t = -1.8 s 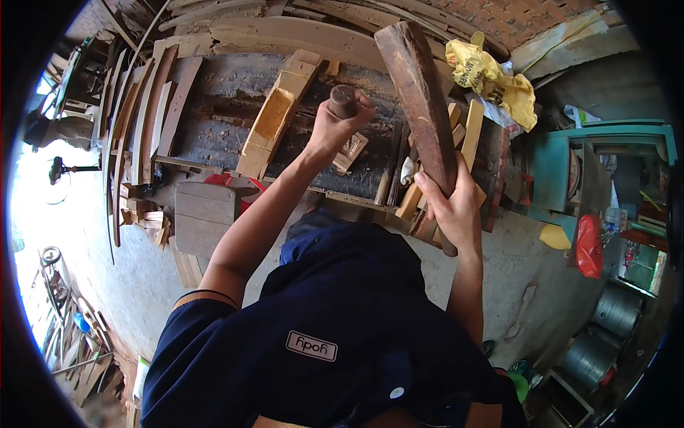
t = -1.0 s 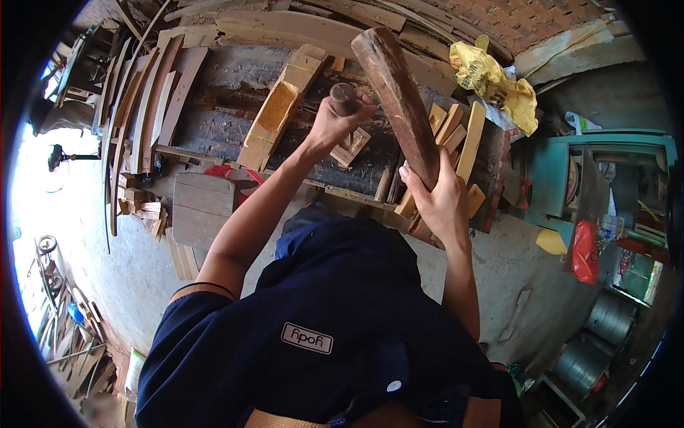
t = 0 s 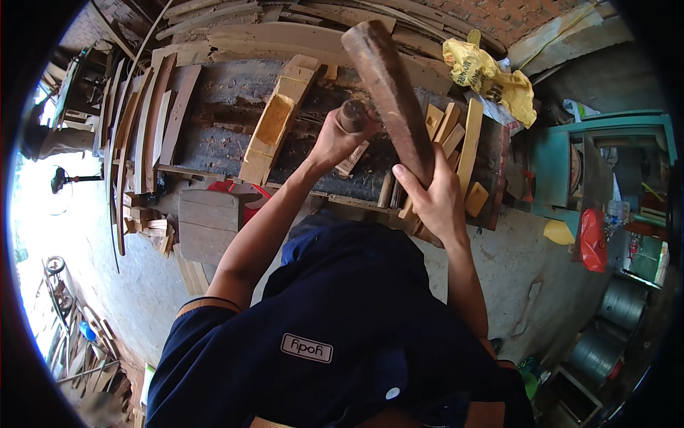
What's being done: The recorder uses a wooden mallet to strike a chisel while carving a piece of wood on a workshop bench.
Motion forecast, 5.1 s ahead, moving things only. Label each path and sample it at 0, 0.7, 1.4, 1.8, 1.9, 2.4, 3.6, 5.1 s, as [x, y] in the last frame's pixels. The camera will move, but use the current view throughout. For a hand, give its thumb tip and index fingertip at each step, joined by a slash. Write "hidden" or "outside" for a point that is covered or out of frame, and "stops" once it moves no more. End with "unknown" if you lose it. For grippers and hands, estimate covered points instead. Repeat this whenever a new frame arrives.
long dark wooden mallet: [392, 102] [365, 114] [454, 84] [383, 117] [392, 117] [409, 89] [432, 83] [378, 133]
wooden-handled chisel: [352, 118] [352, 136] [355, 131] [348, 122] [341, 114] [360, 133] [361, 130] [356, 145]
left hand: [377, 129]/[376, 120] [380, 145]/[382, 129] [379, 136]/[374, 130] [376, 131]/[371, 119] [371, 124]/[365, 114] [384, 140]/[380, 130] [383, 132]/[375, 128] [384, 139]/[379, 134]
right hand: [395, 167]/[416, 148] [384, 175]/[408, 157] [418, 169]/[443, 142] [393, 177]/[411, 160] [400, 179]/[415, 165] [406, 177]/[428, 155] [416, 171]/[441, 145] [412, 190]/[428, 163]

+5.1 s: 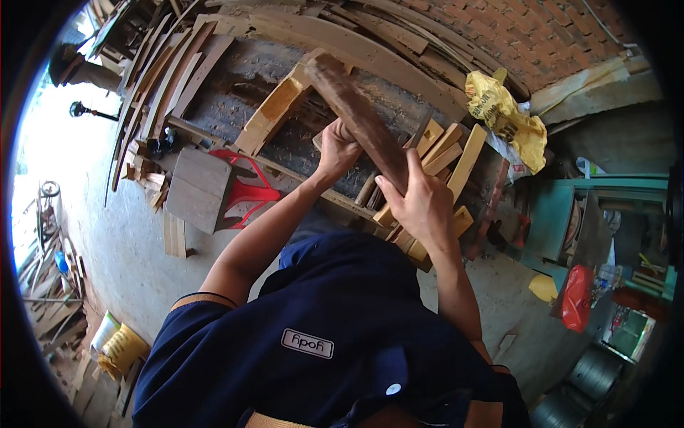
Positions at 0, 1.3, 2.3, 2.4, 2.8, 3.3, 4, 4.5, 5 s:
long dark wooden mallet: [360, 118] [346, 99] [381, 118] [389, 124] [399, 127] [371, 105] [417, 98] [372, 109] [421, 81]
wooden-handled chisel: [343, 132] [333, 109] [335, 100] [323, 90] [342, 105] [357, 123] [350, 105] [351, 112] [359, 116]
left hand: [371, 132]/[367, 126] [357, 119]/[359, 116] [357, 114]/[356, 109] [350, 100]/[344, 101] [363, 117]/[356, 117] [379, 134]/[377, 128] [371, 119]/[358, 118] [373, 124]/[376, 117] [378, 130]/[373, 127]
right hand: [381, 180]/[404, 158] [350, 163]/[386, 141] [362, 171]/[388, 161] [368, 174]/[389, 169] [380, 176]/[396, 177] [366, 164]/[397, 153] [378, 163]/[403, 158] [361, 165]/[394, 156] [376, 149]/[404, 145]

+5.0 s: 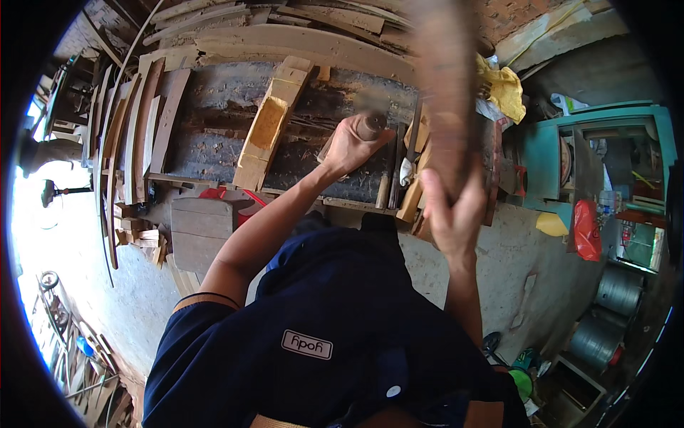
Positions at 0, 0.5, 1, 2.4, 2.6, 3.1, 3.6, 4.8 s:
long dark wooden mallet: [448, 91] [403, 127] [424, 102] [373, 121] [404, 102] [376, 119] [412, 130] [415, 127]
wooden-handled chisel: [368, 126] [343, 110] [364, 128] [359, 136] [362, 131] [356, 132] [347, 115] [358, 117]
left hand: [391, 136]/[384, 133] [374, 120]/[366, 119] [387, 137]/[379, 134] [384, 146]/[386, 133] [386, 137]/[377, 132] [382, 140]/[384, 126] [375, 123]/[361, 124] [384, 128]/[370, 129]
right hand: [422, 172]/[440, 157] [402, 190]/[415, 184] [405, 182]/[429, 167] [391, 184]/[413, 162] [407, 184]/[422, 165] [392, 181]/[409, 168] [412, 187]/[415, 189] [414, 185]/[420, 186]

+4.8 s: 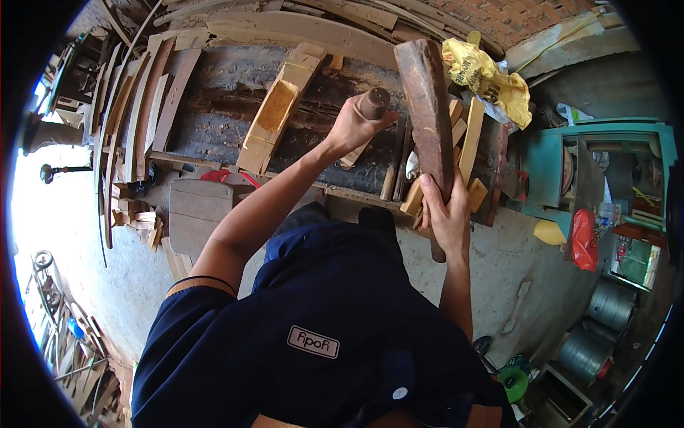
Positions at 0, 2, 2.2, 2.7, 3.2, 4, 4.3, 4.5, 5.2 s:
long dark wooden mallet: [430, 118] [468, 113] [459, 119] [457, 111] [428, 111] [446, 115] [496, 83] [425, 103] [415, 113]
wooden-handled chisel: [372, 105] [410, 140] [409, 139] [411, 130] [399, 128] [364, 104] [399, 126] [401, 133] [320, 108]
left hand: [397, 118]/[383, 118] [418, 144]/[411, 138] [418, 144]/[412, 137] [419, 134]/[413, 125] [418, 130]/[406, 122] [395, 107]/[381, 110] [419, 127]/[404, 126] [417, 137]/[405, 128] [354, 97]/[344, 108]
right hand: [425, 174]/[429, 177] [455, 172]/[458, 173] [452, 179]/[454, 173] [458, 173]/[457, 161] [446, 162]/[452, 157] [454, 167]/[452, 164] [491, 154]/[484, 136] [449, 166]/[452, 153] [432, 168]/[436, 161]

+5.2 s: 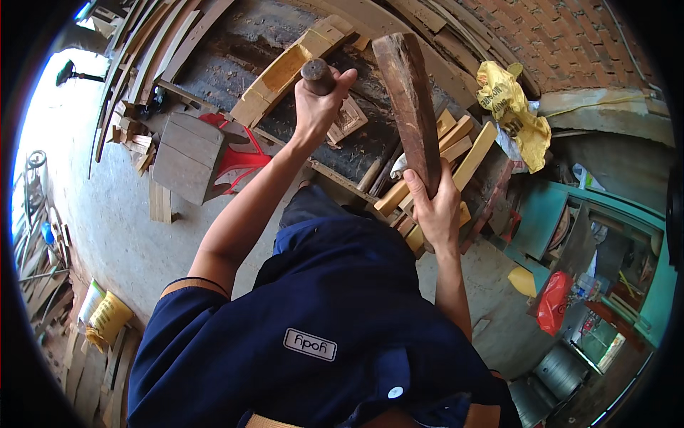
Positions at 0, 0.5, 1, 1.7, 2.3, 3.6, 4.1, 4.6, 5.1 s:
long dark wooden mallet: [411, 110] [434, 108] [393, 102] [382, 88] [412, 118] [415, 91] [501, 92] [396, 111] [432, 111]
wooden-handled chisel: [317, 78] [343, 92] [363, 113] [356, 115] [335, 85] [336, 72] [375, 116] [382, 140] [344, 74]
left hand: [354, 77]/[342, 85] [376, 97]/[361, 102] [388, 119]/[386, 111] [387, 120]/[378, 119] [369, 88]/[355, 91] [370, 73]/[355, 83] [397, 115]/[383, 114] [400, 142]/[396, 124] [376, 85]/[359, 87]
right hand: [409, 171]/[419, 167] [425, 173]/[433, 164] [397, 169]/[415, 156] [394, 168]/[421, 155] [409, 180]/[423, 171] [416, 162]/[428, 153] [447, 183]/[447, 155] [407, 177]/[423, 169] [427, 173]/[428, 174]

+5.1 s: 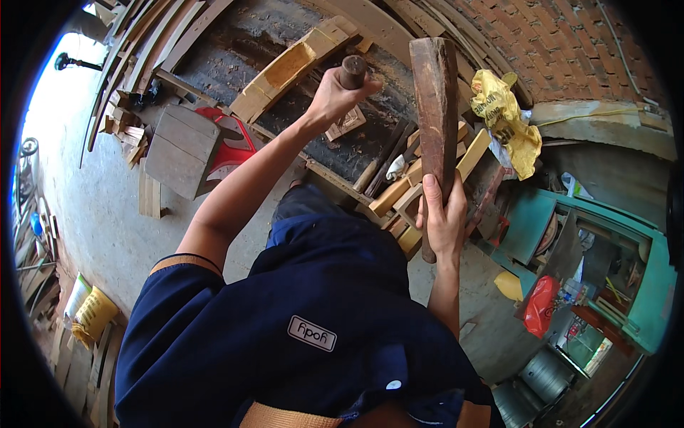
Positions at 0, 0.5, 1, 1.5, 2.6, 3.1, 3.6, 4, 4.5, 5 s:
long dark wooden mallet: [436, 116] [390, 96] [399, 92] [431, 81] [413, 105] [367, 80] [391, 86] [419, 116] [383, 84] [421, 90]
wooden-handled chisel: [352, 74] [373, 112] [346, 75] [348, 83] [336, 69] [343, 88] [346, 69] [342, 72] [368, 105] [356, 77]
left hand: [382, 87]/[365, 88] [393, 134]/[396, 117] [376, 91]/[361, 91] [373, 96]/[355, 99] [364, 82]/[350, 85] [370, 99]/[367, 94] [365, 90]/[364, 81] [373, 87]/[358, 79] [384, 116]/[382, 96] [386, 93]/[376, 91]
right hand: [430, 175]/[429, 176] [397, 164]/[417, 153] [394, 154]/[406, 151] [418, 151]/[420, 145] [407, 162]/[413, 162] [375, 143]/[402, 129] [386, 147]/[403, 141] [407, 169]/[417, 167] [392, 146]/[416, 134] [413, 152]/[417, 150]

